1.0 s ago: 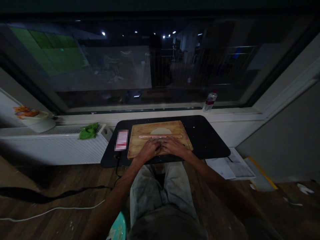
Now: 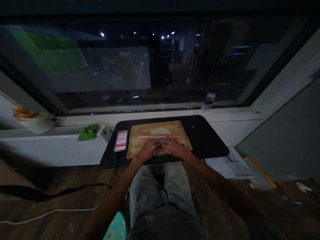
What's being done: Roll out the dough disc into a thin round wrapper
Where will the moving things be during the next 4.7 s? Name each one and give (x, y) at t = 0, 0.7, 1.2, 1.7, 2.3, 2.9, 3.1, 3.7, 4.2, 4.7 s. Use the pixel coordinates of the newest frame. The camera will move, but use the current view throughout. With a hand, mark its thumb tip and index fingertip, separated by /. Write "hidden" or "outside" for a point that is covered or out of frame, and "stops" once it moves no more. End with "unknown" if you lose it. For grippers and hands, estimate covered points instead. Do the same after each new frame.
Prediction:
wooden rolling pin with red label: (160, 137) (160, 137) (160, 137) (160, 137) (160, 138) (160, 142) (160, 144) (160, 145) stops
left hand: (159, 147)/(161, 148) (158, 150)/(161, 151) (159, 150)/(161, 151) (158, 150)/(160, 152) (148, 132)/(150, 130) (149, 141)/(150, 136) (148, 141)/(149, 137) (148, 143)/(150, 139) (148, 144)/(150, 141) (148, 145)/(149, 143)
right hand: (163, 147)/(160, 146) (166, 149)/(161, 150) (167, 150)/(162, 151) (168, 148)/(164, 150) (169, 130)/(170, 122) (172, 137)/(171, 131) (172, 139)/(171, 134) (173, 142)/(172, 135) (173, 143)/(172, 135) (174, 145)/(172, 137)

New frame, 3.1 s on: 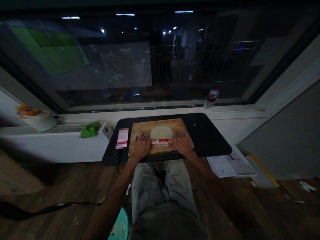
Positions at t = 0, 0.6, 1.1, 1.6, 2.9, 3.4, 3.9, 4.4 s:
left hand: (149, 139)/(151, 134) (149, 141)/(151, 137) (149, 142)/(151, 139) (149, 143)/(151, 141) (149, 137)/(151, 134) (152, 126)/(153, 124) (150, 133)/(154, 126) (148, 134)/(151, 126)
right hand: (174, 137)/(173, 132) (175, 140)/(173, 133) (175, 141)/(173, 133) (175, 143)/(174, 135) (174, 137)/(173, 133) (173, 139)/(172, 130) (169, 142)/(171, 133) (165, 147)/(167, 137)

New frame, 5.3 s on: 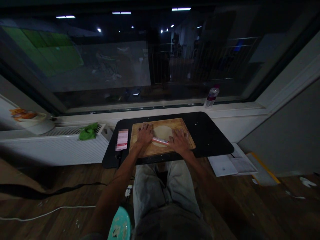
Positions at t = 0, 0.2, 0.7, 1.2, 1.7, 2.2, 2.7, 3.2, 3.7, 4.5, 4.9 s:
wooden rolling pin with red label: (162, 141) (161, 141) (161, 142) (161, 142) (161, 140) (162, 137) (162, 137) (160, 135) (170, 121) (170, 122) (154, 133)
flat round dough disc: (163, 136) (163, 136) (163, 136) (163, 136) (163, 136) (163, 136) (163, 136) (163, 136) (163, 135) (157, 135) (155, 137)
left hand: (151, 130)/(152, 124) (151, 130)/(151, 125) (150, 132)/(150, 126) (149, 132)/(149, 128) (150, 132)/(149, 128) (151, 131)/(149, 127) (152, 131)/(150, 128) (142, 123)/(143, 123) (155, 134)/(154, 127) (152, 129)/(150, 131) (136, 126)/(137, 129)
right hand: (170, 137)/(172, 130) (170, 136)/(171, 130) (170, 138)/(170, 133) (170, 137)/(170, 133) (170, 133)/(170, 129) (171, 124)/(170, 123) (169, 124)/(168, 124) (168, 135)/(167, 134) (174, 126)/(174, 122) (175, 125)/(175, 123) (165, 134)/(164, 132)

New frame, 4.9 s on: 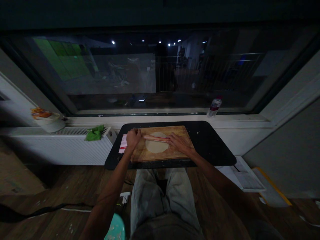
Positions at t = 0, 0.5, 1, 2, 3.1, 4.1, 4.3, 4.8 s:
wooden rolling pin with red label: (157, 139) (159, 143) (159, 149) (158, 153) (163, 133) (158, 139) stops
left hand: (140, 130)/(140, 133) (148, 138)/(150, 135) (147, 145)/(148, 139) (147, 151)/(147, 144) (155, 148)/(158, 149) (159, 151)/(158, 148) stops
right hand: (168, 141)/(167, 138) (169, 136)/(170, 130) (169, 145)/(171, 139) (169, 151)/(169, 142) (169, 139)/(169, 137) (162, 151)/(163, 139) stops

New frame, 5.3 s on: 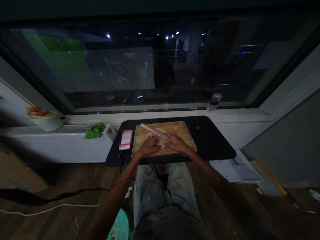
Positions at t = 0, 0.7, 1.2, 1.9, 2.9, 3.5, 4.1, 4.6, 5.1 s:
wooden rolling pin with red label: (158, 133) (163, 130) (166, 126) (172, 127) (162, 132) (161, 137) (161, 141) (162, 145) (163, 145)
left hand: (159, 146)/(158, 144) (160, 146)/(160, 144) (153, 142)/(149, 137) (158, 140)/(158, 134) (147, 129)/(149, 127) (151, 131)/(152, 127) (151, 139)/(152, 133) (152, 146)/(152, 139) (153, 146)/(152, 139)
right hand: (164, 143)/(163, 135) (168, 139)/(164, 133) (168, 136)/(167, 130) (173, 134)/(173, 132) (170, 134)/(169, 133) (170, 129)/(171, 121) (172, 135)/(174, 130) (173, 142)/(174, 135) (174, 141)/(173, 135)

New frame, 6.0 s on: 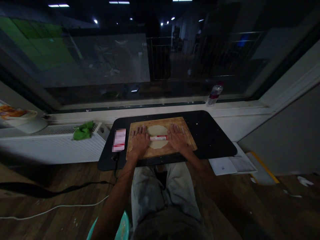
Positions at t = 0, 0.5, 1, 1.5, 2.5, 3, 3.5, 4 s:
wooden rolling pin with red label: (158, 138) (159, 137) (159, 135) (159, 139) (159, 145) (170, 115) (170, 117) (172, 118)
flat round dough disc: (158, 137) (158, 137) (158, 137) (158, 137) (158, 137) (157, 137) (167, 135) (166, 135)
left hand: (147, 134)/(147, 127) (147, 133)/(146, 125) (148, 132)/(146, 125) (148, 136)/(148, 131) (146, 147)/(146, 140) (152, 137)/(146, 132) (167, 131)/(162, 124) (165, 144)/(165, 133)
right hand: (168, 131)/(170, 123) (169, 130)/(171, 123) (167, 126)/(168, 117) (169, 138)/(171, 128) (172, 147)/(167, 139) (178, 126)/(176, 121) (177, 126)/(175, 124) (177, 125)/(177, 124)

